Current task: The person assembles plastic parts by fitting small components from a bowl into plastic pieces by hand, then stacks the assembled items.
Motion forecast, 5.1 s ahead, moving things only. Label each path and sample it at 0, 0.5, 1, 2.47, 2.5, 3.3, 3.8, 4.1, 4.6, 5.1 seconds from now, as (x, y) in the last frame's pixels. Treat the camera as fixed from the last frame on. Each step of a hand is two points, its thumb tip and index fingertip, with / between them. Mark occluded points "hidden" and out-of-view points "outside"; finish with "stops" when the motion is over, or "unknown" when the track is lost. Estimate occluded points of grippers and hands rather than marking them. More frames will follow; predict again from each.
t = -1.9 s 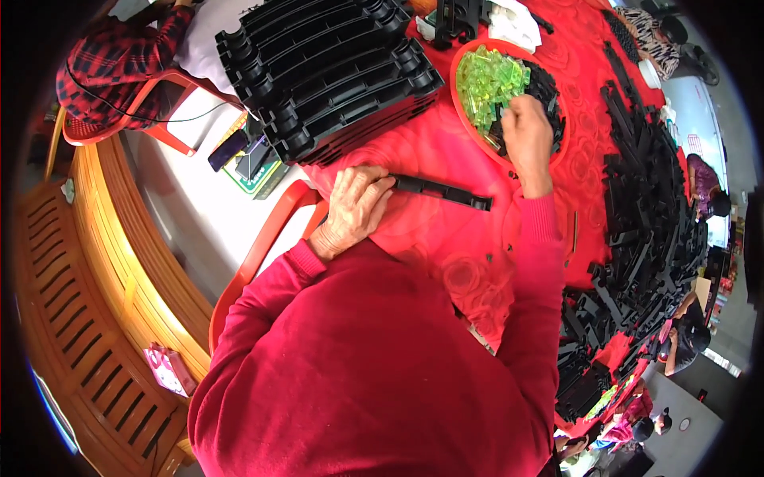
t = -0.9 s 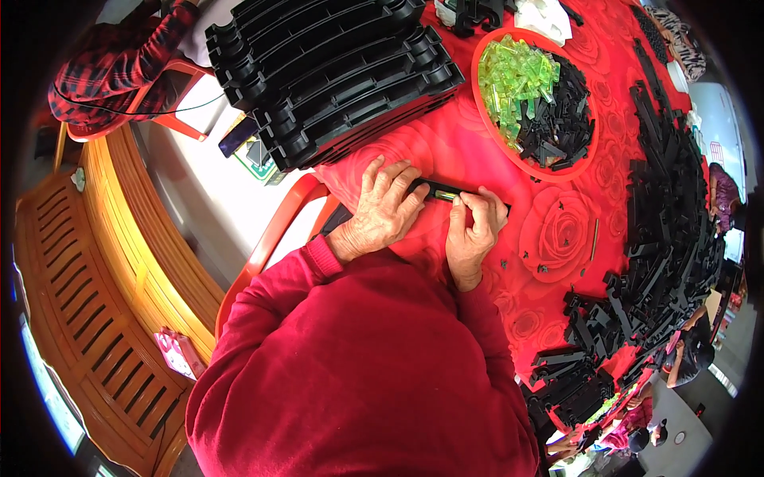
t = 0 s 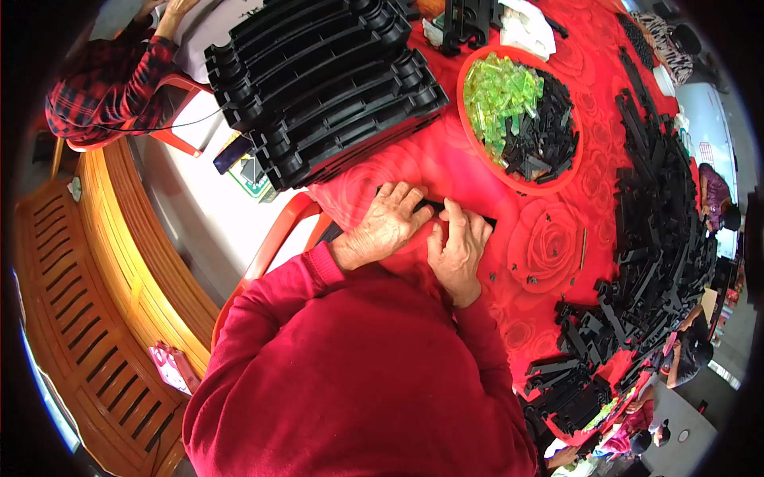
long black plastic level frame: (437, 209) (434, 207) (435, 215) (433, 215) (433, 215) (430, 217) (424, 215) (420, 215) (424, 216) (433, 219)
small black plastic cover strip: hidden hidden hidden (446, 246) (443, 251) (459, 227) (439, 221) stops
left hand: (416, 226)/(424, 209) (413, 220)/(422, 207) (414, 228)/(423, 216) (434, 238)/(432, 252) (433, 247)/(429, 259) (406, 240)/(406, 221) (392, 232)/(403, 215) (393, 234)/(404, 217) (420, 218)/(416, 203) (417, 221)/(409, 205)
right hand: (440, 225)/(449, 199) (434, 220)/(443, 198) (433, 231)/(441, 209) (468, 246)/(465, 245) (461, 252)/(459, 251) (470, 234)/(476, 234) (456, 225)/(459, 224) (453, 225)/(458, 222) (453, 226)/(458, 226) (448, 227)/(448, 218)

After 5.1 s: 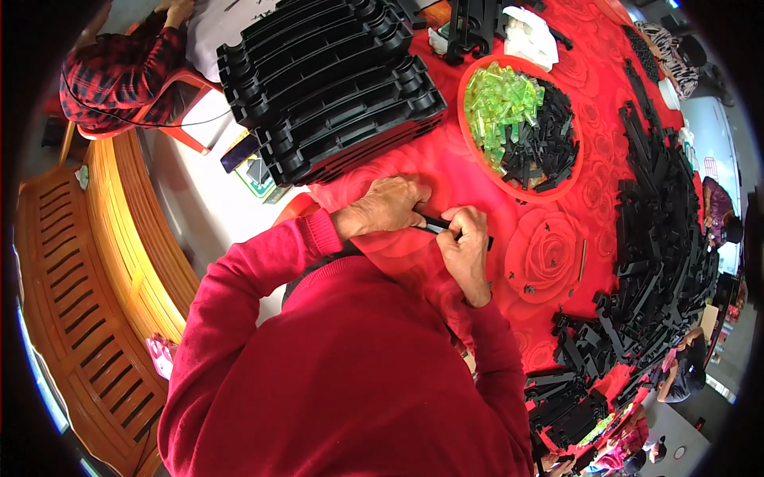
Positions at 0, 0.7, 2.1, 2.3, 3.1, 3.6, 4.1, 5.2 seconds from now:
long black plastic level frame: (433, 224) (434, 227) (442, 224) (444, 224) (443, 225) (448, 218) (435, 224) (328, 65)
left hand: (418, 225)/(410, 210) (423, 232)/(409, 212) (441, 230)/(429, 204) (441, 228)/(432, 206) (445, 233)/(430, 207) (448, 227)/(431, 200) (428, 236)/(431, 218) (349, 90)/(343, 63)
right hand: (448, 232)/(448, 224) (444, 235)/(449, 234) (458, 232)/(467, 223) (458, 234)/(468, 224) (457, 237)/(467, 225) (457, 225)/(468, 216) (481, 214)/(486, 209) (436, 245)/(441, 247)

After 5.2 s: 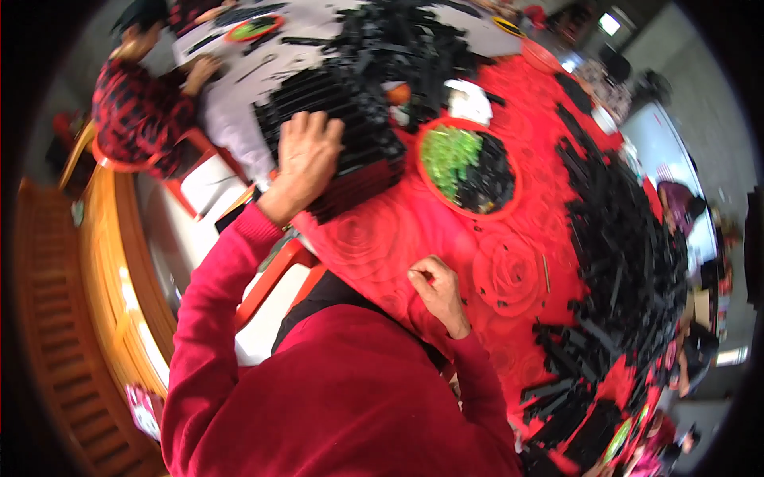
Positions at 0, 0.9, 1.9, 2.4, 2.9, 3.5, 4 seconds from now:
long black plastic level frame: hidden hidden (511, 226) (411, 251) (408, 234) stops
left hand: (338, 148)/(336, 127) (348, 188)/(358, 168) (390, 270)/(391, 241) (389, 259)/(392, 228) (419, 279)/(436, 246) (386, 145)/(543, 163) (469, 271)/(581, 293)
right hand: (411, 272)/(415, 274) (584, 261)/(605, 277) (529, 267)/(526, 253) (458, 256)/(453, 250) (451, 194)/(460, 186) (457, 196)/(457, 186) (464, 188)/(467, 181)

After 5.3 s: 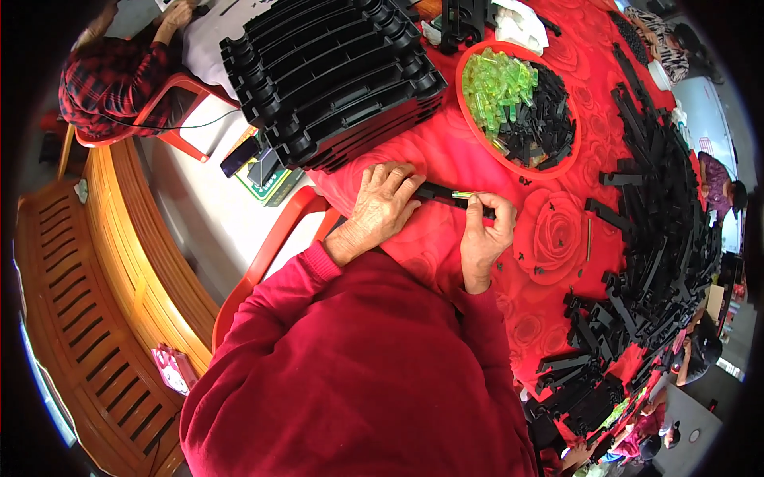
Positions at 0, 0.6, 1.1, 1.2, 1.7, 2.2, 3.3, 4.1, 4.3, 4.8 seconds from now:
long black plastic level frame: (439, 193) (444, 196) (449, 199) (448, 199) (447, 196) (446, 199) (432, 215) (443, 215) (441, 217) (447, 203)
green translucent vial: (462, 194) (448, 203) (453, 209) hidden hidden hidden hidden hidden hidden hidden
left hand: (415, 204)/(422, 178) (412, 210)/(424, 187) (433, 221)/(440, 204) (433, 221)/(440, 205) (431, 217)/(440, 200) (429, 209)/(431, 193) (407, 227)/(418, 216) (414, 227)/(423, 220) (413, 226)/(423, 219) (427, 217)/(439, 204)
right hand: (473, 198)/(479, 198) (458, 205)/(465, 206) (458, 215)/(462, 209) (461, 214)/(466, 208) (448, 213)/(457, 185) (435, 219)/(445, 187) (468, 235)/(479, 209) (494, 221)/(506, 200) (526, 192)/(536, 176) (516, 131)/(533, 130)

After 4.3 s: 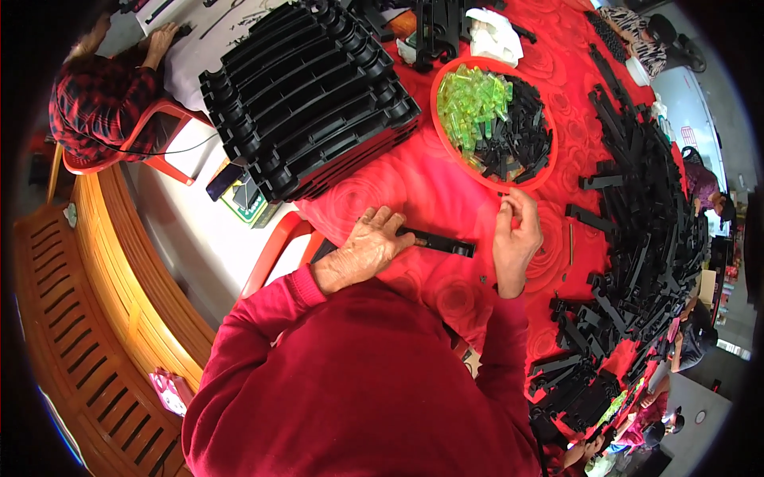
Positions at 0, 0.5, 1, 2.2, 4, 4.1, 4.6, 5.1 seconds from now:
long black plastic level frame: (420, 240) (425, 225) stops
small black plastic cover strip: hidden hidden (538, 155) (460, 201) (449, 265) (447, 268) (433, 263) (427, 260)
left hand: (396, 246)/(405, 239) (409, 236)/(419, 224) (416, 223)/(420, 210) (442, 202)/(438, 205) (420, 273)/(427, 263) (417, 273)/(426, 264) (408, 267)/(414, 262) (416, 271)/(415, 255)
right hand: (504, 206)/(513, 190) (492, 146)/(510, 143) (540, 150)/(539, 148) (479, 184)/(470, 184) (471, 263)/(467, 274) (459, 269)/(461, 277) (442, 262)/(446, 266) (440, 256)/(443, 259)

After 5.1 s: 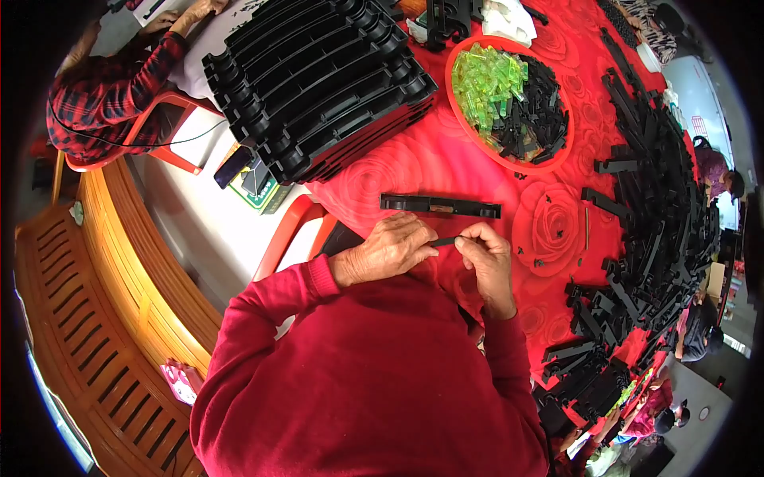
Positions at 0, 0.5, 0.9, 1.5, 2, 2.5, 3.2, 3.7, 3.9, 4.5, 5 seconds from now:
long black plastic level frame: (442, 205) (441, 204) (426, 205) (424, 206) (435, 206) (443, 207) (445, 207) (442, 204) (444, 204) (447, 206) (451, 211)
small black plastic cover strip: (443, 242) (457, 230) (445, 209) (445, 211) (446, 211) (444, 211) (443, 210) (442, 207) (445, 206) (447, 209) (450, 216)
left hand: (432, 254)/(431, 238) (419, 236)/(422, 214) (393, 218)/(407, 203) (397, 223)/(410, 203) (419, 223)/(426, 211) (431, 211)/(432, 194) (432, 214)/(429, 197) (435, 210)/(426, 196) (436, 209)/(427, 195) (435, 211)/(422, 195) (437, 216)/(423, 198)
right hand: (457, 239)/(460, 242) (471, 231)/(477, 232) (460, 209)/(467, 210) (457, 210)/(465, 212) (455, 211)/(462, 209) (456, 210)/(463, 209) (453, 209)/(461, 211) (453, 208)/(457, 208) (455, 205)/(461, 208) (464, 213)/(463, 208) (475, 229)/(466, 214)

